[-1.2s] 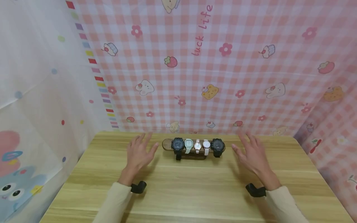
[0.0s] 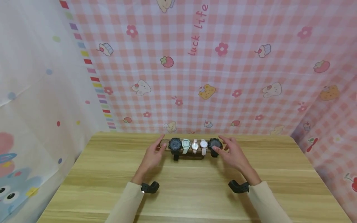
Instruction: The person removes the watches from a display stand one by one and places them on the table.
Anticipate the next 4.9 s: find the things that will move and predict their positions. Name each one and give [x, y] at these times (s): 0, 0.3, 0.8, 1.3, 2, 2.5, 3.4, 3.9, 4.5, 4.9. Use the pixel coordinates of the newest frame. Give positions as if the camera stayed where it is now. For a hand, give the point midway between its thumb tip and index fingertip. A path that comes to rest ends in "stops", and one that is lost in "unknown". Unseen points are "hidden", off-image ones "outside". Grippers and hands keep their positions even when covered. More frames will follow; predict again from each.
black sports watch with dark face: [215, 146] [215, 146] [215, 146] [217, 146] [222, 147] [226, 149] [232, 161] [232, 169] [230, 173] [229, 173]
right hand: [213, 140] [212, 140] [212, 141] [214, 141] [218, 141] [221, 143] [226, 155] [224, 164] [223, 168] [221, 168]

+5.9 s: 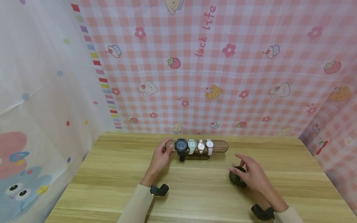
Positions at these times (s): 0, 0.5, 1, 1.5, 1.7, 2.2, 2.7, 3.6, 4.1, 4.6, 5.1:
round white watch with pale strap: [210, 145] [210, 145] [210, 145] [209, 145] [210, 145] [210, 145] [213, 145] [224, 145] [227, 145] stops
right hand: [229, 159] [220, 144] [209, 141] [206, 142] [206, 142] [206, 142] [209, 143] [220, 142] [223, 141] stops

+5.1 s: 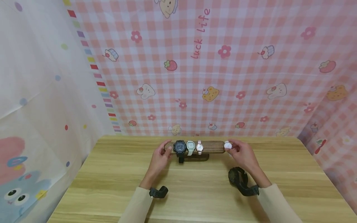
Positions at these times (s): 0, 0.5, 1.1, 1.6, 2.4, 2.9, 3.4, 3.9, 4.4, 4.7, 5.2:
round white watch with pale strap: [228, 146] [224, 152] [218, 163] [215, 170] [211, 176] [211, 178] stops
right hand: [224, 143] [220, 149] [214, 160] [212, 166] [208, 173] [207, 174] [207, 174] [206, 174] [208, 163] [206, 155] [198, 146]

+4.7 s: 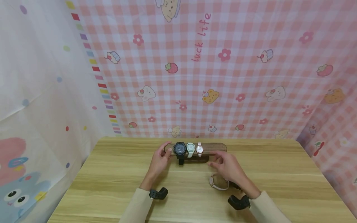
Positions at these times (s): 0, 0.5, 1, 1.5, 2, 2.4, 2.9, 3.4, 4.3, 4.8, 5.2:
slim rose-gold watch: [200, 149] [200, 149] [200, 149] [200, 148] [200, 148] [200, 148] [201, 148] [205, 148] [214, 148] [218, 148] [222, 148]
right hand: [206, 156] [198, 147] [197, 146] [196, 145] [196, 145] [196, 145] [197, 145] [201, 145] [210, 146] [214, 145] [218, 145]

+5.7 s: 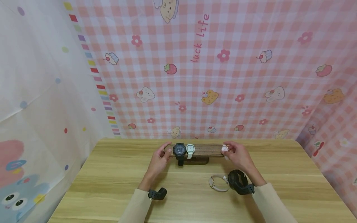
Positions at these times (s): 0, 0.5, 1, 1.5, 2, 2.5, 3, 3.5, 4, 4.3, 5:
slim rose-gold watch: [225, 149] [225, 149] [220, 151] [212, 159] [203, 167] [199, 175] [198, 179] [197, 180] [196, 181] [197, 182] [200, 185]
right hand: [221, 146] [220, 145] [216, 148] [208, 156] [199, 164] [194, 172] [194, 175] [193, 177] [193, 180] [194, 183] [195, 169]

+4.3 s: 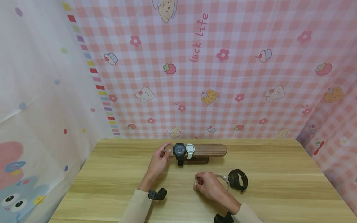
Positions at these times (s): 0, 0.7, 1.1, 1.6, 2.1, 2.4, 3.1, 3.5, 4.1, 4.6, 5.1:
left hand: [171, 144] [171, 144] [170, 145] [170, 144] [171, 144] [170, 144] [175, 143] [180, 145] [181, 147] [180, 148] [177, 147]
right hand: [194, 183] [195, 169] [209, 149] [215, 144] stops

